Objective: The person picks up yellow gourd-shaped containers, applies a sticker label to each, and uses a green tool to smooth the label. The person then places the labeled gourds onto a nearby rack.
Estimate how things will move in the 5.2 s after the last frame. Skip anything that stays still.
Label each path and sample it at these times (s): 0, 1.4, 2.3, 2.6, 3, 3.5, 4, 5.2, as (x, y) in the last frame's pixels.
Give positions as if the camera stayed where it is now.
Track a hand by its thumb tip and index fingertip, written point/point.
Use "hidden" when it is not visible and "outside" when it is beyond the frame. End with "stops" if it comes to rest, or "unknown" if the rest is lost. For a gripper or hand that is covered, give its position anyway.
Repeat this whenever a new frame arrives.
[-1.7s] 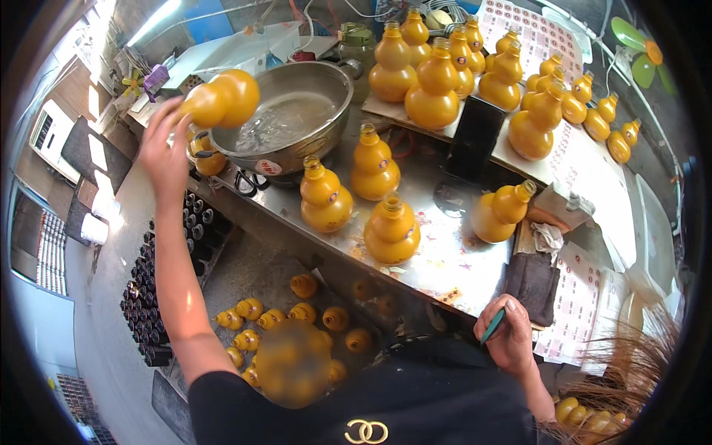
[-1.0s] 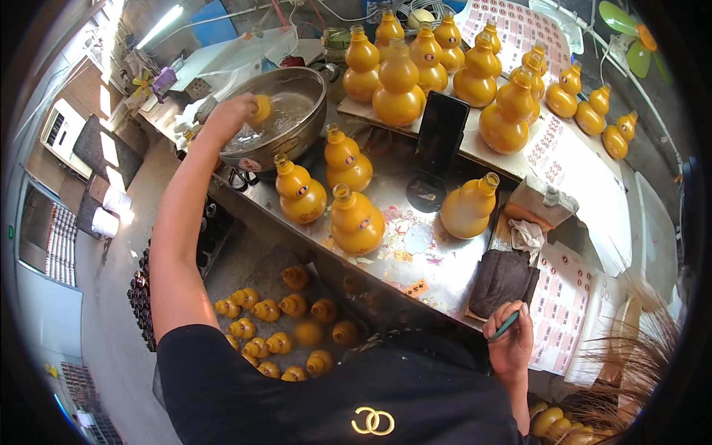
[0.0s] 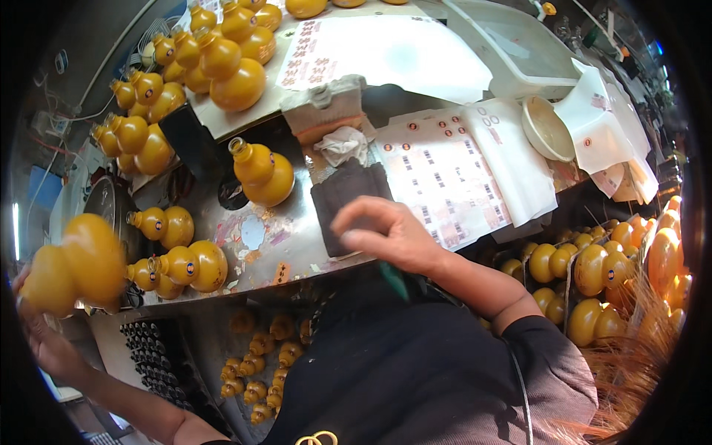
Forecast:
yellow gourd-shaped bottle: (76, 267) (339, 152) (333, 157) (339, 155) (341, 155) (339, 157) (342, 156) (344, 155)
green plastic scraper: (394, 280) hidden (471, 248) (497, 272) (454, 216) (444, 206) (446, 210) (438, 204)
clear barcode label: hidden hidden hidden (506, 226) (410, 172) (391, 174) (396, 177) (383, 171)
left hand: (36, 292)/(37, 261) (345, 195)/(317, 150) (347, 193)/(321, 149) (352, 196)/(311, 147) (353, 194)/(311, 146) (344, 198)/(317, 148) (352, 199)/(331, 151) (356, 199)/(325, 146)
right hand: (346, 242)/(341, 228) (342, 192)/(364, 149) (485, 222)/(478, 225) (508, 231)/(508, 228) (426, 172)/(417, 166) (405, 167)/(394, 164) (410, 172)/(400, 169) (399, 165)/(387, 160)

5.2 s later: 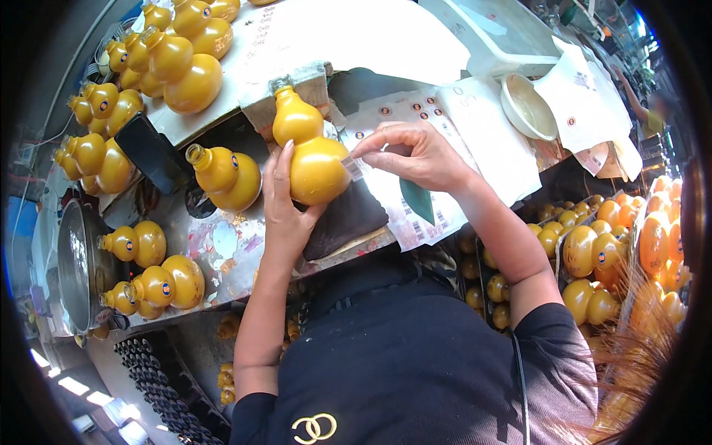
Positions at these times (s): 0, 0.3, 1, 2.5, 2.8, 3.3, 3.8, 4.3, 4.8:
yellow gourd-shaped bottle: (309, 151) (293, 194) (53, 289) (299, 150) (304, 152) stops
green plastic scraper: (417, 199) (428, 216) (394, 220) (437, 228) (426, 219) (410, 201) (381, 177) (383, 211) (380, 214)
clear barcode label: (353, 168) (352, 178) (350, 200) (383, 192) (366, 185) (333, 198) (318, 183) stops
left hand: (326, 197)/(286, 145) (306, 255)/(248, 190) (36, 302)/(44, 292) (309, 193)/(277, 157) (316, 198)/(280, 160) (322, 194)/(275, 148) (307, 179)/(279, 145) (309, 187)/(281, 147) (308, 187)/(281, 148)
right hand: (370, 159)/(356, 155) (386, 166)/(374, 176) (357, 183)/(348, 184) (400, 187)/(388, 183) (383, 178)/(371, 176) (344, 190)/(314, 173) (323, 136)/(328, 120) (328, 181)/(336, 144) (329, 184)/(330, 148)

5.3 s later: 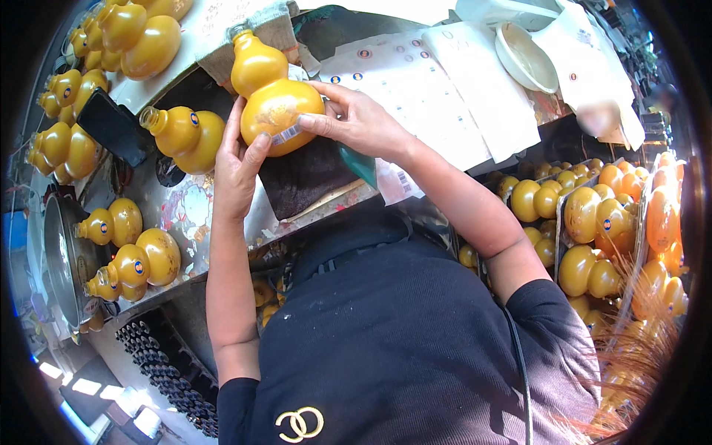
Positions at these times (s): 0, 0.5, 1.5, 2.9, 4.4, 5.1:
green plastic scraper: (358, 164) (355, 164) (332, 145) (359, 140) (358, 154) (351, 143)
left hand: (271, 132)/(247, 97) (272, 129)/(248, 97) (266, 126)/(253, 99) (258, 107)/(257, 94) (245, 108)/(248, 94) (242, 98)/(252, 86)
right hand: (299, 127)/(302, 91) (295, 125)/(303, 93) (329, 143)/(345, 131) (288, 98)/(308, 92) (296, 93)/(311, 85) (300, 76)/(304, 98)

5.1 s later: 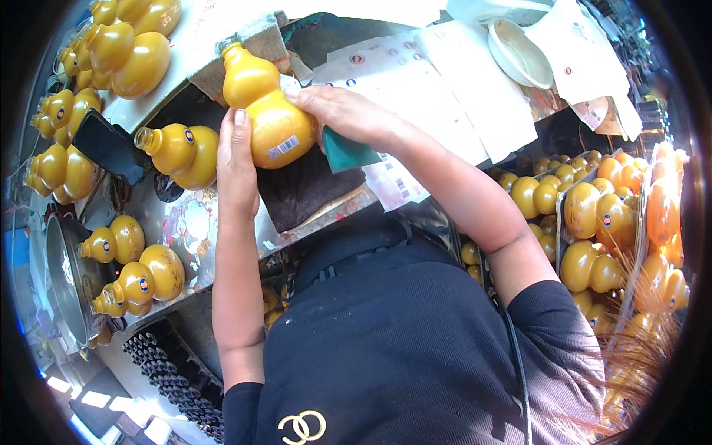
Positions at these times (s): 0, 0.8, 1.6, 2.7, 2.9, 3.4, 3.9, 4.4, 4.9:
yellow gourd-shaped bottle: (267, 109) (267, 110) (269, 108) (268, 109) (270, 110) (257, 115) (259, 119) (259, 122) (268, 115)
green plastic scraper: (347, 152) (334, 133) (281, 101) (272, 138) (283, 184) (407, 166) (385, 87) (392, 73) (376, 76)
clear barcode label: (283, 146) (287, 144) (287, 147) (286, 148) (286, 148) (263, 154) (267, 159) (272, 166) (287, 160)
round blue logo sticker: hidden hidden hidden hidden hidden hidden hidden (352, 59) (288, 68)
left hand: (235, 114)/(245, 100) (240, 123)/(243, 103) (232, 125)/(245, 103) (234, 121)/(245, 101) (233, 122)/(242, 103) (216, 147)/(219, 123) (216, 159)/(214, 136) (214, 161)/(215, 139) (214, 110)/(223, 94)
right hand: (292, 89)/(298, 109) (328, 130)/(341, 102) (272, 104)/(271, 77) (305, 154)/(294, 146) (309, 200)/(294, 200) (409, 136)/(397, 145) (373, 59)/(366, 54) (355, 59)/(352, 57) (297, 67)/(303, 63)

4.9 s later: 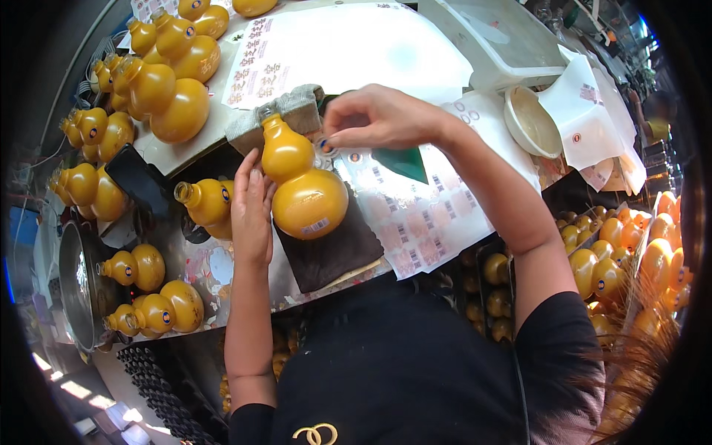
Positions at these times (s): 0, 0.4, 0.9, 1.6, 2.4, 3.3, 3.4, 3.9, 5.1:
green plastic scraper: (403, 161) (354, 154) (356, 189) (356, 188) (355, 184) (349, 180) (350, 180) (357, 187) (295, 127)
round blue logo sticker: (325, 145) (288, 154) stops
left hand: (252, 171)/(258, 153) (279, 159)/(270, 141) (279, 158)/(273, 141) (279, 154)/(277, 141) (272, 150)/(280, 137) (268, 146)/(287, 139) (267, 146)/(286, 139) (273, 154)/(284, 140) (293, 162)/(289, 143)
right hand: (334, 147)/(338, 141) (288, 138)/(292, 124) (291, 154)/(306, 144) (292, 153)/(304, 148) (292, 148)/(301, 151) (288, 142)/(300, 152) (289, 142)/(301, 152) (297, 156)/(301, 149) (289, 126)/(288, 104)

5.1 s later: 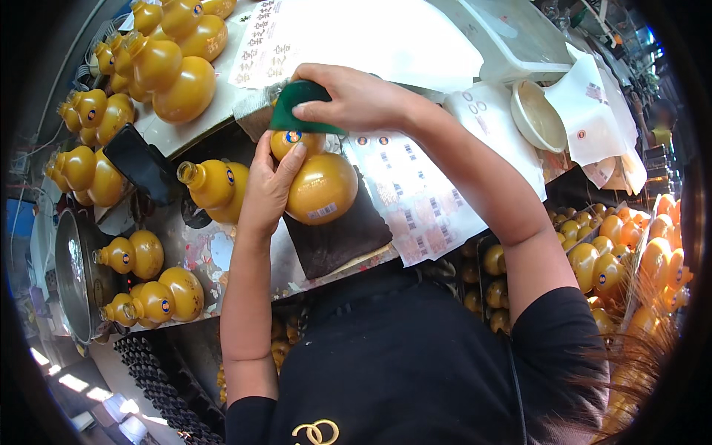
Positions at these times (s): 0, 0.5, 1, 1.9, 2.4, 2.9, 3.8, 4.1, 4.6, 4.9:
green plastic scraper: (303, 109) (310, 145) (331, 126) (336, 111) (357, 164) (356, 163) (360, 159) (368, 165) (392, 160) (388, 169)
clear barcode label: (322, 210) (323, 209) (321, 209) (320, 209) (321, 210) (320, 210) (338, 203) (337, 202) hidden hidden
round blue logo sticker: (293, 136) (293, 135) (291, 137) (292, 135) (292, 136) (291, 136) (304, 130) (302, 130) (339, 116) (331, 122)
left hand: (300, 144)/(294, 126) (262, 135)/(290, 122) (296, 141)/(294, 124) (269, 127)/(290, 123) (278, 146)/(275, 122) (277, 146)/(276, 122) (295, 163)/(268, 127) (332, 222)/(273, 158) (325, 212)/(266, 160) (322, 216)/(277, 161)
right hand: (297, 107)/(296, 86) (334, 148)/(321, 150) (332, 139)/(321, 119) (340, 107)/(336, 102) (313, 136)/(306, 124) (309, 136)/(304, 126) (321, 121)/(324, 124) (317, 124)/(329, 128) (352, 114)/(352, 116) (343, 121)/(345, 124)

